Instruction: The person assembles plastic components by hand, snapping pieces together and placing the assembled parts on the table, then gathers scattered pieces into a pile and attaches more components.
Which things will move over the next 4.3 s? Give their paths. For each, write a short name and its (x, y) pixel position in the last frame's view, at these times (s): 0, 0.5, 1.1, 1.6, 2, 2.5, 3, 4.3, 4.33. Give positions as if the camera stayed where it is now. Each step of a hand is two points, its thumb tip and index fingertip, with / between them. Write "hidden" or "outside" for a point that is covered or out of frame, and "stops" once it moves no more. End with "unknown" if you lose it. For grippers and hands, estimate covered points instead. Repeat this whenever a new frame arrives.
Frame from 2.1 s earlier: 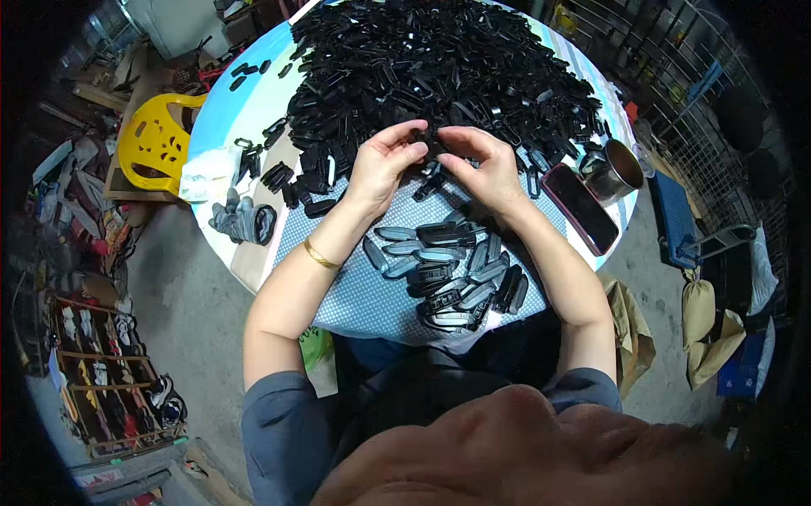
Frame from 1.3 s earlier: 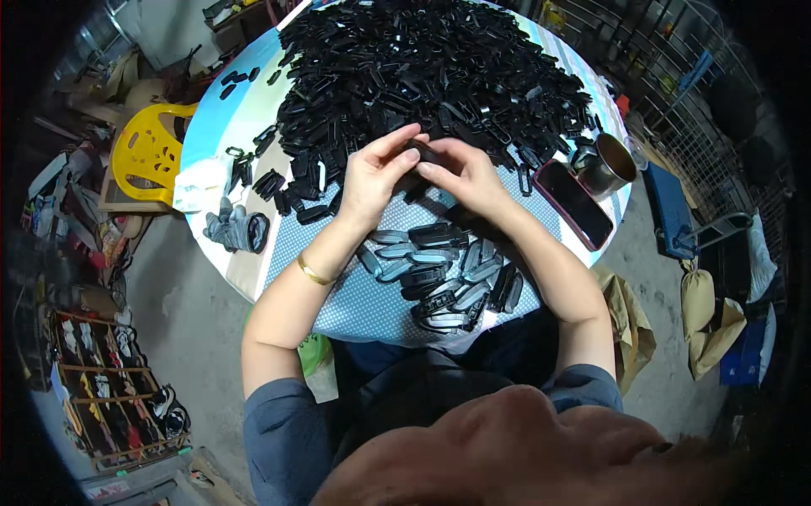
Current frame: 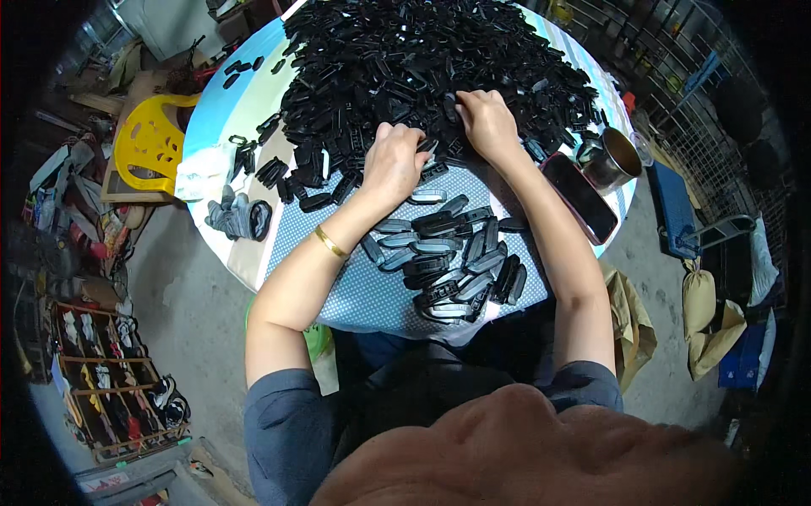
black plastic clip: (423, 145) (410, 142) (412, 143) (417, 131) (417, 133) (424, 141) (419, 140) (433, 186) (433, 186)
left hand: (424, 154)/(421, 135) (421, 150)/(415, 127) (419, 146)/(423, 127) (414, 142)/(413, 123) (412, 143)/(410, 120) (410, 135)/(420, 120) (413, 132)/(419, 119) (409, 144)/(412, 127) (408, 144)/(412, 126)
right hand: (458, 108)/(460, 98) (464, 115)/(458, 107) (465, 107)/(453, 88) (426, 140)/(427, 119) (426, 151)/(424, 128) (417, 162)/(418, 146) (440, 136)/(435, 131) (441, 108)/(440, 82) (441, 111)/(441, 86)

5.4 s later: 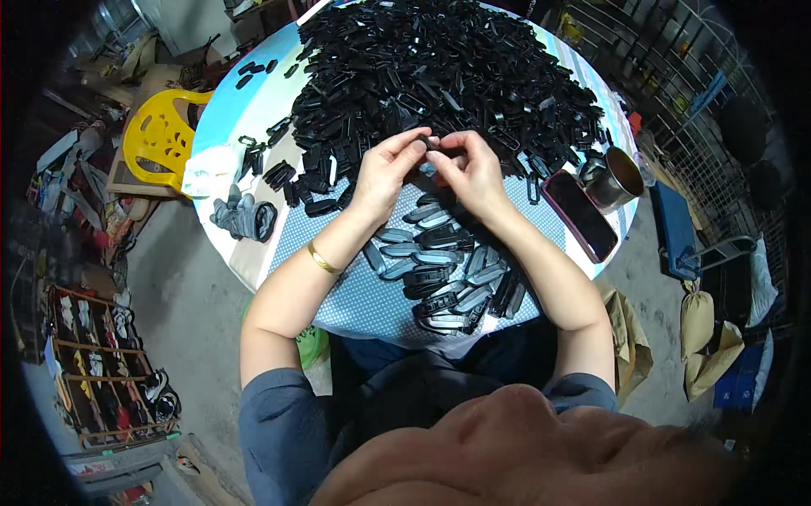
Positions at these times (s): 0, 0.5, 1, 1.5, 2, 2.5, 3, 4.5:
black plastic clip: hidden hidden hidden hidden hidden hidden (435, 143) (412, 191)
left hand: (419, 145)/(428, 132) (418, 140)/(429, 131) (446, 211)/(442, 201) (344, 500)/outside outside (455, 185)/(446, 165) (434, 153)/(432, 130) (402, 192)/(399, 180)
right hand: (431, 153)/(441, 147) (436, 161)/(434, 159) (494, 145)/(499, 135) (490, 126)/(494, 120) (489, 127)/(494, 120) (487, 131)/(485, 120) (447, 144)/(442, 140) (426, 214)/(416, 192)

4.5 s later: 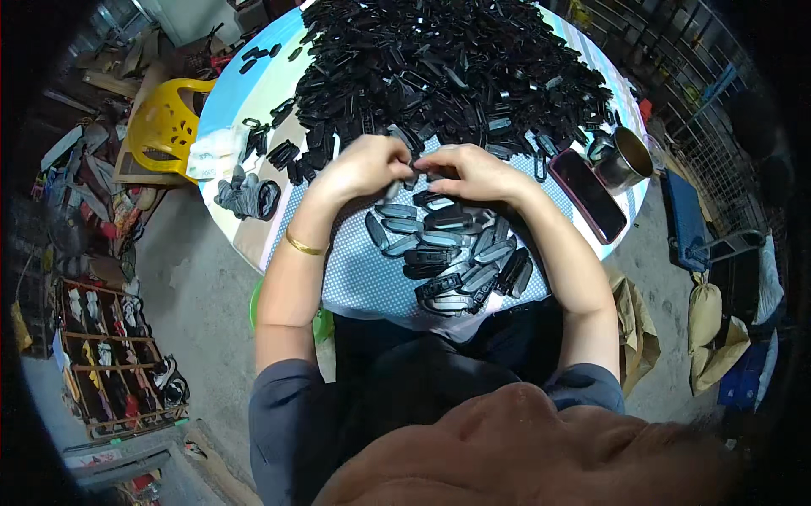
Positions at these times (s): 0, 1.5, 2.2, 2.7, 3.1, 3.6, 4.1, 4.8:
black plastic clip: hidden (436, 130) (434, 124) (429, 130) (432, 134) (435, 168) (437, 200) (437, 200)
left hand: (406, 169)/(402, 158) (423, 136)/(425, 128) (422, 133)/(429, 110) (403, 117)/(415, 105) (415, 124)/(428, 113) (370, 99)/(366, 87) (377, 105)/(375, 94) (399, 122)/(400, 113)
right hand: (430, 192)/(420, 170) (441, 130)/(436, 113) (444, 118)/(438, 117) (415, 144)/(418, 137) (421, 154)/(430, 143) (455, 189)/(421, 177) (580, 352)/(331, 351) (519, 334)/(321, 344)

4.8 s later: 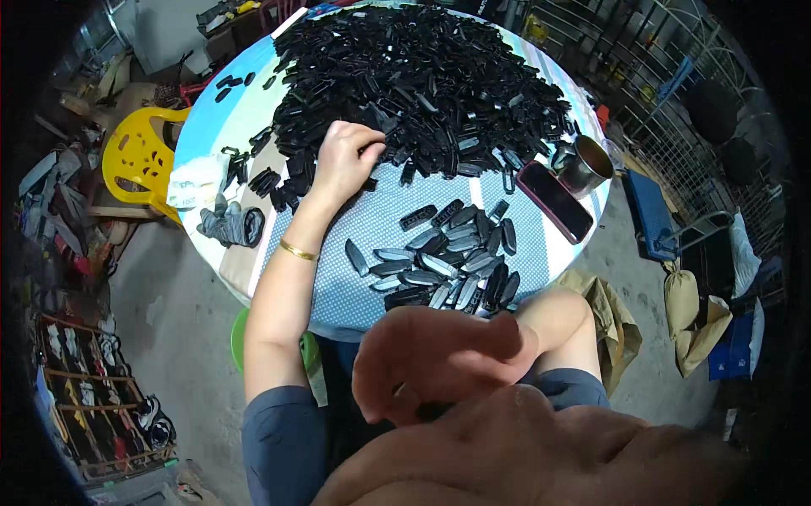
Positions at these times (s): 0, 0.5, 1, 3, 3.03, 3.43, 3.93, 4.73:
black plastic clip: hidden hidden hidden hidden hidden (429, 152) (412, 158) (405, 148)
left hand: (378, 146)/(378, 138) (412, 186)/(413, 169) (413, 172)/(409, 157) (427, 194)/(423, 180) (434, 205)/(432, 193) (421, 184)/(426, 169) (412, 174)/(404, 158) (395, 143)/(397, 123)
right hand: (526, 304)/(337, 351) (389, 191)/(379, 186) (429, 142)/(420, 118) (476, 128)/(473, 125) (478, 131)/(475, 126) (444, 123)/(445, 110) (437, 114)/(438, 105) (405, 159)/(405, 159)

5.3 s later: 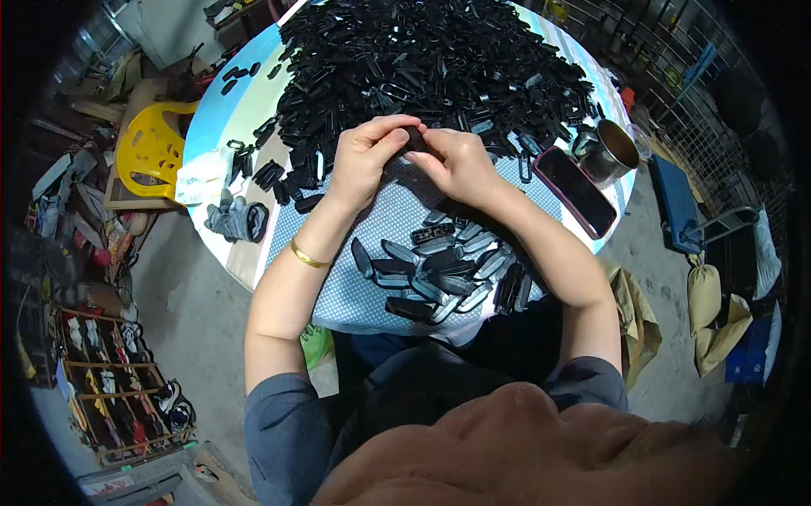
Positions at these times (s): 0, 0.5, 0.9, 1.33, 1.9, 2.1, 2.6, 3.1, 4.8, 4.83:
large heap of black plastic parts: (424, 73) (424, 73) (424, 73) (424, 73) (424, 73) (424, 73) (424, 73) (424, 73) (408, 76) (412, 75)
black plastic clip: hidden hidden hidden (439, 114) (430, 118) (418, 124) (422, 121) (425, 132) hidden hidden
left hand: (402, 133)/(415, 124) (446, 165)/(452, 150) (451, 170)/(447, 142) (421, 160)/(420, 150) (415, 132)/(424, 111) (414, 134)/(422, 113) (415, 133)/(417, 111) (408, 123)/(418, 108) (327, 47)/(314, 41) (323, 46)/(313, 41)
right hand: (407, 160)/(424, 152) (477, 98)/(479, 88) (471, 102)/(474, 86) (449, 123)/(449, 100) (444, 130)/(436, 106) (437, 137)/(431, 113) (431, 137)/(431, 117) (419, 152)/(423, 140) (476, 34)/(487, 26) (469, 29)/(481, 21)

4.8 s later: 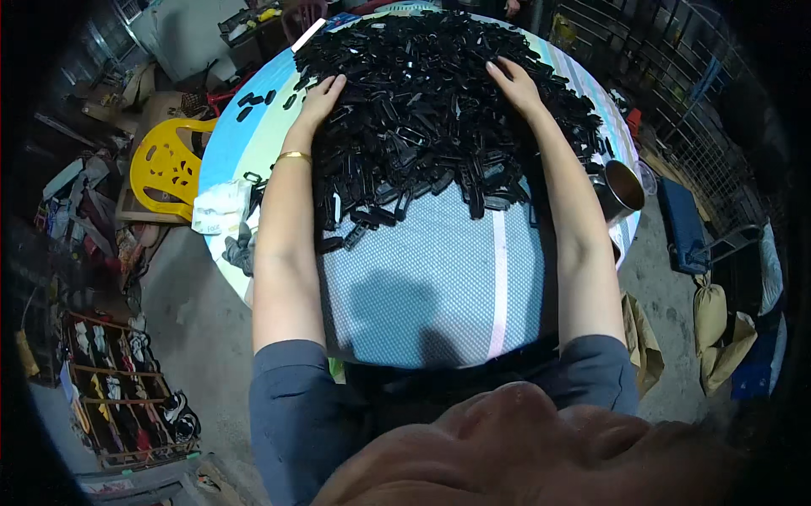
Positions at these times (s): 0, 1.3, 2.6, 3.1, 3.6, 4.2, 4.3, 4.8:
large heap of black plastic parts: (428, 111) (443, 156) stops
black plastic clip: hidden hidden (529, 320) (512, 305) (505, 256) (486, 263) (478, 265) hidden
left hand: (343, 81)/(333, 74) (428, 149)/(415, 127) (518, 320)/(530, 291) (501, 313)/(512, 290) (496, 260)/(504, 245) (473, 261)/(489, 251) (469, 264)/(484, 251) (476, 354)/(480, 331)
right hand: (484, 69)/(495, 59) (467, 155)/(471, 142) (537, 311)/(527, 294) (520, 306)/(519, 298) (507, 267)/(514, 256) (473, 274)/(484, 258) (472, 289)/(479, 269) (477, 260)/(466, 237)

